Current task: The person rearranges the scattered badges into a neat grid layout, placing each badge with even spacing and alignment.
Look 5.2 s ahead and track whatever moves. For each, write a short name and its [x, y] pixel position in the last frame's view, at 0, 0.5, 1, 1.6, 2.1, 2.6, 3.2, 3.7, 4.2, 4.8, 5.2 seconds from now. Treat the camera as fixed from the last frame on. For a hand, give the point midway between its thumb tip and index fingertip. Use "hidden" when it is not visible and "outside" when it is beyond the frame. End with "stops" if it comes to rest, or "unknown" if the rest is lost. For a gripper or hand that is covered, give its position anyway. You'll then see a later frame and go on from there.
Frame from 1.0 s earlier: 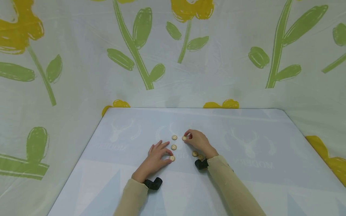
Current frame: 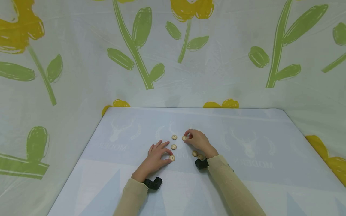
right hand: [183, 139] [183, 139] [184, 139] [188, 137] [190, 141] [192, 145] [192, 150] stops

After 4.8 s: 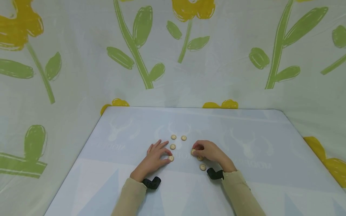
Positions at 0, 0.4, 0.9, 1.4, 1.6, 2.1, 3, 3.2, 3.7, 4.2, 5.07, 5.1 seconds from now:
round gold badge: [193, 151] [194, 151] [193, 150] [194, 149] [194, 150] [194, 151] [192, 152] [191, 151] [188, 146] [187, 144] [184, 147] [184, 147]
right hand: [193, 153] [193, 152] [194, 151] [193, 150] [193, 150] [193, 151] [193, 152] [193, 151] [187, 146] [186, 144] [183, 148] [183, 148]

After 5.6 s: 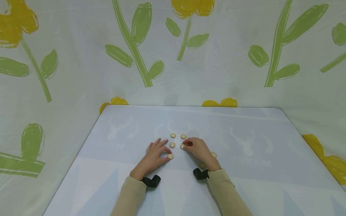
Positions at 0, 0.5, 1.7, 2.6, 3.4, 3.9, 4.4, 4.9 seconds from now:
right hand: [182, 147] [183, 147] [181, 147] [182, 147] [182, 148] [182, 147] [183, 143] [190, 139]

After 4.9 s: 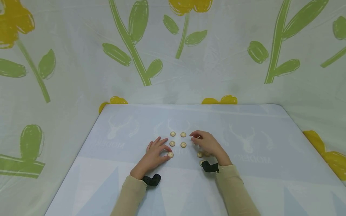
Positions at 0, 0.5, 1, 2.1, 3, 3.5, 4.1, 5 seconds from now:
round gold badge: [200, 155] [200, 155] [200, 155] [199, 154] [199, 152] [199, 151] [198, 149] [193, 151]
right hand: [190, 138] [195, 140] [198, 148] [198, 154] [198, 153] [198, 152] [197, 149] [193, 151]

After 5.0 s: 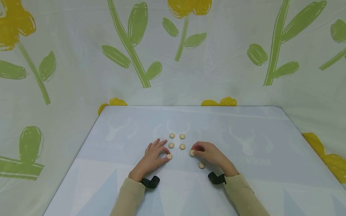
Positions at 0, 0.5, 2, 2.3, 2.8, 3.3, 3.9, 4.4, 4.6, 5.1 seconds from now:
round gold badge: [192, 153] [188, 155] [185, 157] [184, 158] stops
right hand: [192, 153] [188, 155] [185, 157] [184, 158] [184, 158] stops

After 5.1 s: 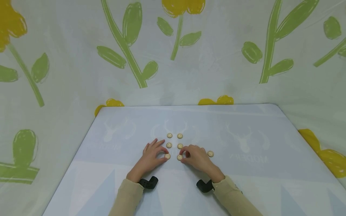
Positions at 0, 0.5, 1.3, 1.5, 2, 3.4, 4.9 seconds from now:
right hand: [180, 159] [180, 155] [193, 145] [196, 144] [201, 144] [208, 154] [209, 150]

